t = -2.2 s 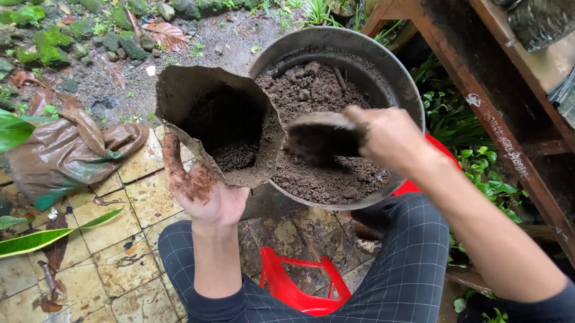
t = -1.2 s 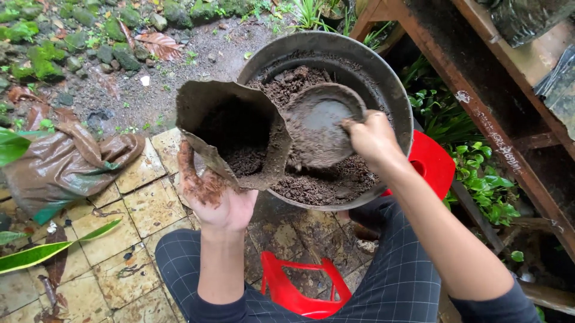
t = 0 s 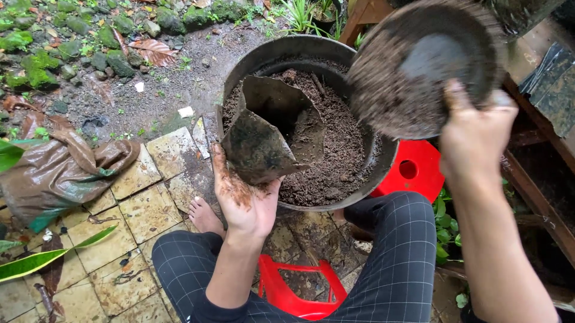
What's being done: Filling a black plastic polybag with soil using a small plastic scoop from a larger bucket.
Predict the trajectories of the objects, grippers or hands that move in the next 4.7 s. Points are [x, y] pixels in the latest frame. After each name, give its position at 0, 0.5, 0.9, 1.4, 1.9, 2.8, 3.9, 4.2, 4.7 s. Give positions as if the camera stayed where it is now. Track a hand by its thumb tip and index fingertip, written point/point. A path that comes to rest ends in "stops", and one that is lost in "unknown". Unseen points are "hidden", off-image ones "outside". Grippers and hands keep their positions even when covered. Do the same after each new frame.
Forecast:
black plastic polybag: [270, 130] [258, 127] [281, 133] [289, 138] [291, 138] [295, 138] [297, 139] [297, 138] [278, 144]
round shallow plastic scoop dish: [424, 68] [407, 88] [437, 67] [419, 69] [425, 70] [417, 82] [384, 116] [393, 111] [482, 58]
left hand: [216, 153]/[247, 128] [205, 155]/[231, 129] [229, 155]/[258, 133] [240, 160]/[266, 135] [243, 160]/[270, 138] [241, 160]/[259, 137] [243, 154]/[272, 134] [242, 156]/[272, 134] [229, 166]/[265, 135]
right hand: [452, 81]/[463, 80] [429, 96]/[427, 88] [462, 85]/[496, 91] [449, 80]/[463, 65] [457, 85]/[471, 66] [451, 111]/[489, 106] [435, 161]/[430, 181] [439, 148]/[443, 167] [522, 130]/[536, 87]

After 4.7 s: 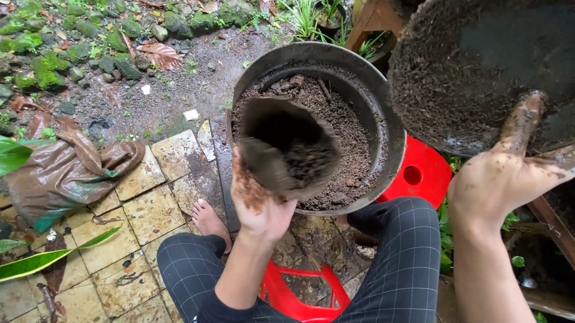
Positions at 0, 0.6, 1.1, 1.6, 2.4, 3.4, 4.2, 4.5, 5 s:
black plastic polybag: [287, 148] [238, 150] [259, 138] [223, 132] [206, 130] [204, 128] [212, 126] [213, 130] [200, 127]
round shallow plastic scoop dish: [490, 67] [474, 86] [428, 104] [368, 120] [339, 141] [295, 125] [329, 129] [360, 110] [353, 119]
left hand: [239, 168]/[275, 138] [215, 168]/[265, 121] [227, 164]/[257, 131] [192, 168]/[218, 148] [169, 164]/[203, 137] [164, 164]/[202, 143] [164, 164]/[204, 147] [164, 161]/[205, 143] [171, 171]/[192, 136]
right hand: [529, 139]/[544, 97] [499, 118]/[534, 125] [451, 109]/[452, 100] [390, 129]/[390, 121] [361, 149]/[357, 150] [327, 135]/[315, 118] [350, 132]/[351, 125] [375, 106]/[378, 103] [369, 109]/[370, 110]

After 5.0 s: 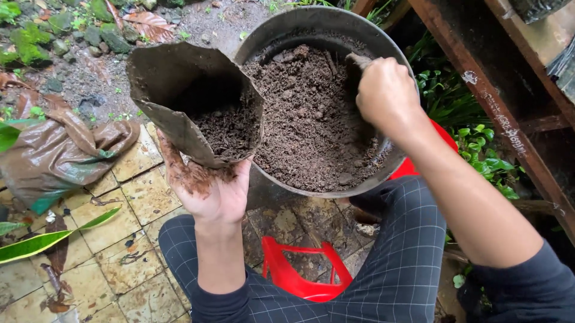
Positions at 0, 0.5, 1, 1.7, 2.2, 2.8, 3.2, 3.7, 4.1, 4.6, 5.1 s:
black plastic polybag: [198, 104] [196, 101] [197, 102] [199, 104] [203, 101] [173, 98] [140, 100] [158, 101] [151, 99] [130, 116] [147, 100]
round shallow plastic scoop dish: [361, 94] [366, 68] [347, 78] [353, 93] [374, 81] [372, 122] [381, 113] [343, 94] [367, 98] [370, 100] [342, 110]
left hand: [168, 152]/[190, 114] [166, 145]/[193, 106] [170, 149]/[197, 108] [171, 147]/[193, 110] [174, 158]/[187, 118] [158, 146]/[187, 105] [126, 160]/[149, 110] [137, 160]/[159, 107] [138, 154]/[156, 110] [120, 163]/[162, 111] [137, 152]/[163, 110]
right hand: [380, 83]/[380, 84] [388, 66]/[395, 52] [365, 63]/[366, 64] [352, 68]/[363, 78] [382, 63]/[382, 56] [368, 97]/[373, 95] [394, 94]/[404, 95] [375, 90]/[379, 93] [376, 76]/[364, 75] [385, 93]/[393, 88] [365, 114]/[354, 112]

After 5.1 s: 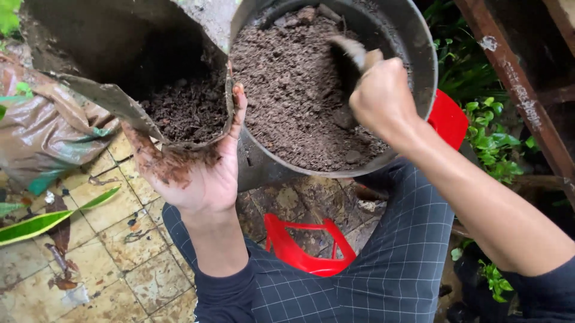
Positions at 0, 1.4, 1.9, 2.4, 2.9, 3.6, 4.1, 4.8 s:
black plastic polybag: [135, 65] [162, 65] [203, 70] [236, 73] [252, 72] [295, 77] [302, 82] [305, 85]
round shallow plastic scoop dish: [350, 79] [344, 85] [405, 66] [399, 72] [420, 55] outside [485, 4] outside
left hand: [128, 125]/[154, 77] [144, 125]/[163, 71] [173, 129]/[179, 89] [188, 114]/[207, 89] [201, 111]/[218, 76] [230, 107]/[262, 78] [246, 108]/[275, 85] [252, 109]/[260, 91]
right hand: [376, 83]/[363, 82] [372, 77]/[378, 88] [426, 63]/[420, 70] [422, 76]/[417, 80] [446, 62]/[439, 65] [555, 13]/outside [540, 8]/outside [553, 6]/outside

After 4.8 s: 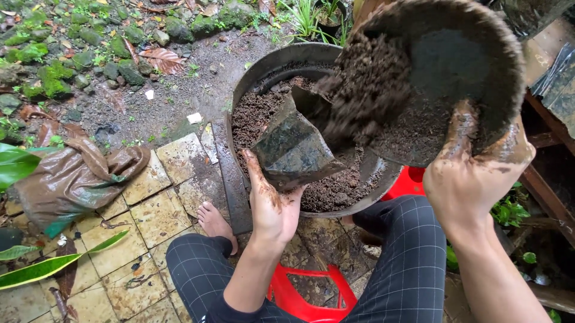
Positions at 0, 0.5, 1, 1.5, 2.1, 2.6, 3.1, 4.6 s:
black plastic polybag: [296, 141] [301, 141] [303, 140] [304, 140] [273, 139] [265, 141] [217, 127] [236, 129]
round shallow plastic scoop dish: [427, 83] [431, 74] [415, 94] [448, 74] [491, 79] [450, 95] [349, 140] [387, 110]
left hand: [250, 162]/[260, 146] [252, 161]/[273, 145] [249, 161]/[265, 142] [247, 157]/[278, 134] [247, 159]/[274, 129] [224, 170]/[255, 138] [182, 164]/[208, 137] [198, 160]/[213, 139]
right hand: [464, 91]/[462, 72] [496, 108]/[490, 75] [443, 118]/[470, 119] [479, 109]/[520, 102] [522, 150]/[545, 113] [483, 103]/[494, 81] [370, 138]/[372, 129] [409, 118]/[408, 120]

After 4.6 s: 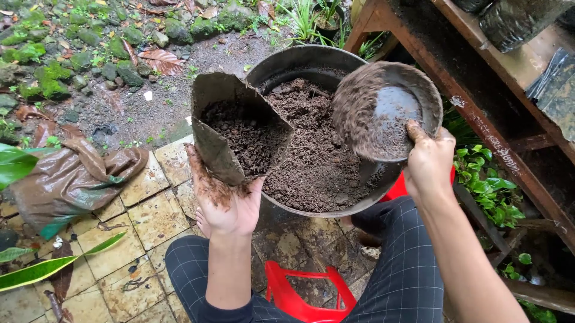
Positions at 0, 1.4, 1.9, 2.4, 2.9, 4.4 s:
black plastic polybag: [240, 128] [274, 131] [286, 132] [298, 134] [295, 136] [300, 138]
round shallow plastic scoop dish: [388, 111] [408, 103] [451, 67] [436, 74] [421, 81] [437, 75]
left hand: [203, 159]/[216, 138] [221, 152]/[247, 130] [235, 157]/[258, 134] [246, 160]/[269, 137] [248, 161]/[265, 142] [252, 162]/[269, 142]
right hand: [410, 119]/[409, 121] [436, 110]/[435, 107] [484, 87]/[514, 89] [464, 104]/[492, 95] [454, 102]/[469, 82] [463, 98]/[489, 82]

